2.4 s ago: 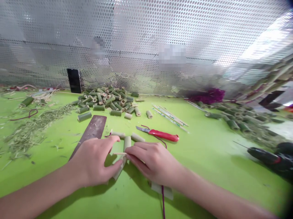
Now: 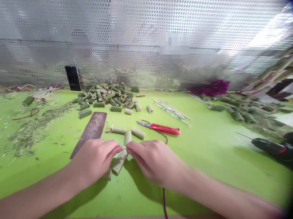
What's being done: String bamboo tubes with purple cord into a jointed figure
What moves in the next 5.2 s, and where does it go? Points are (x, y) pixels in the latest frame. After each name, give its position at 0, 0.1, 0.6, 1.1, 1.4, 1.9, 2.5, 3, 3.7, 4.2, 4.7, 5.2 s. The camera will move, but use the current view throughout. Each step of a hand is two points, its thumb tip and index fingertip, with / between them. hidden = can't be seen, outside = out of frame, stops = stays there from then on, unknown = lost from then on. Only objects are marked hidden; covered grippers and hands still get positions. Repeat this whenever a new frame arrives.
thin bamboo stick: (124, 147) (124, 146) (122, 147) (120, 150) (123, 173) (117, 154) (121, 150) (129, 152) (126, 148) (129, 151) (115, 142) (124, 155)
thin bamboo stick offcut: hidden hidden (133, 150) (131, 151) (151, 121) (162, 120) (170, 118) stops
left hand: (120, 147)/(117, 158) (120, 149)/(119, 154) (122, 148)/(120, 156) (122, 150)/(117, 161) (128, 172)/(121, 183) (120, 155)/(120, 161) (123, 151)/(128, 154) (125, 154)/(131, 149) (88, 115)/(85, 119) (122, 154)/(124, 144) (114, 143)/(112, 145) (123, 156)/(119, 156)
right hand: (132, 152)/(133, 158) (133, 151)/(134, 158) (136, 152)/(129, 154) (135, 150)/(130, 154) (150, 125)/(145, 129) (171, 107)/(170, 109) (139, 135)/(135, 138) (129, 154)/(128, 155) (134, 148)/(133, 150) (132, 151)/(129, 152) (147, 123)/(145, 127) (128, 157)/(126, 160)

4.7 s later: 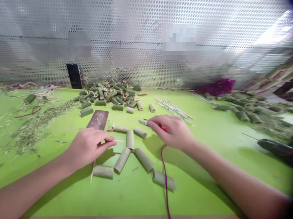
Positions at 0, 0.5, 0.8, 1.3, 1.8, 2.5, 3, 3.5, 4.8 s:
thin bamboo stick: (117, 141) (127, 154) (127, 156) (127, 155) (128, 158) (134, 146) (139, 129) (140, 134) (134, 120)
left hand: (116, 142)/(114, 144) (126, 155)/(121, 156) (128, 155)/(123, 157) (127, 153)/(122, 157) (128, 157)/(123, 157) (117, 143)/(114, 147) (87, 107)/(86, 102) (144, 145)/(141, 129) (85, 130)/(87, 115)
right hand: (150, 122)/(147, 127) (130, 156)/(128, 159) (130, 158)/(130, 165) (128, 159)/(137, 173) (129, 165)/(140, 176) (134, 151)/(138, 165) (138, 131)/(137, 142) (138, 134)/(143, 146) (132, 118)/(145, 124)

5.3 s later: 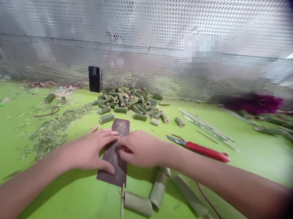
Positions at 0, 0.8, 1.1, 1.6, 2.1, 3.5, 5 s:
black smartphone: (94, 79) (94, 79) (94, 79) (94, 79) (94, 79) (94, 79) (93, 71)
left hand: (115, 173)/(119, 135) (115, 172)/(118, 132) (116, 170)/(118, 131) (116, 171)/(119, 133) (115, 171)/(119, 133) (98, 94)/(102, 82) (66, 101)/(69, 103)
right hand: (121, 150)/(127, 154) (119, 148)/(124, 152) (117, 148)/(122, 152) (120, 145)/(124, 151) (123, 145)/(126, 151) (114, 97)/(99, 95) (89, 70)/(98, 74)

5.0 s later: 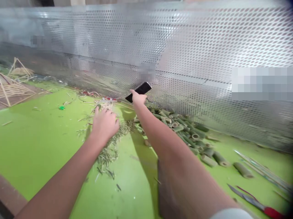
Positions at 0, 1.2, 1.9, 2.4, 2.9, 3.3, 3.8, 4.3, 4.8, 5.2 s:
black smartphone: (139, 92) hidden (144, 93) (136, 96) (136, 96) stops
left hand: (117, 118)/(115, 119) (120, 123)/(117, 125) (123, 126)/(118, 128) (123, 127)/(119, 129) (122, 128)/(118, 130) (122, 128)/(117, 129) (126, 131)/(121, 129) (190, 175)/(179, 169) (186, 172)/(177, 167) (188, 176)/(178, 171)

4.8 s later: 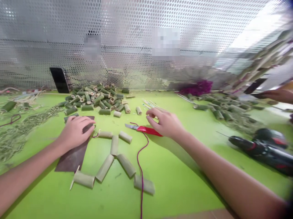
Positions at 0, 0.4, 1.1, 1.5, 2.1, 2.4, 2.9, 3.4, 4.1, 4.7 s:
thin bamboo stick: hidden hidden (85, 121) (83, 121) (86, 121) (90, 140) (100, 202) (94, 204) (90, 204) (86, 204)
red-handled knife: (146, 130) (146, 130) (142, 129) (143, 126) (147, 117) (144, 120) (145, 172) (120, 208) (116, 199) (110, 203)
left hand: (93, 125)/(95, 125) (96, 127)/(97, 127) (84, 118)/(86, 118) (79, 119)/(82, 119) (84, 119)/(86, 121) (92, 169)/(103, 177) (85, 207)/(88, 191) (92, 206)/(100, 192) (85, 200)/(95, 187) (79, 218)/(89, 185)
right hand: (149, 117)/(147, 117) (146, 120)/(146, 122) (137, 129)/(144, 128) (140, 126)/(143, 127) (147, 114)/(146, 118) (140, 119)/(142, 118) (150, 167)/(147, 165) (129, 203)/(137, 204) (129, 190)/(133, 192) (124, 194)/(129, 202)

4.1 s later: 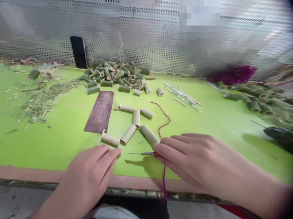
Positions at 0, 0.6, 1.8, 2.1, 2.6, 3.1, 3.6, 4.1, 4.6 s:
thin bamboo stick: (116, 162) (113, 161) (117, 166) (118, 164) (110, 163) (119, 165) stops
red-handled knife: (156, 154) (148, 157) (132, 163) (132, 163) (115, 164) (134, 171) (134, 164) (126, 166) (127, 166)
left hand: (113, 158)/(121, 150) (107, 171)/(114, 148) (116, 173)/(118, 154) (114, 173)/(116, 150) (103, 168)/(102, 139) (110, 174)/(111, 150) (115, 172)/(120, 154) (118, 172)/(120, 155) (118, 173)/(120, 154)
right hand: (161, 153)/(162, 157) (153, 157)/(157, 164) (138, 162)/(140, 166) (140, 162)/(142, 168) (129, 166)/(127, 166) (149, 172)/(145, 176) (144, 166)/(145, 174) (132, 167)/(135, 169) (133, 166)/(136, 169)

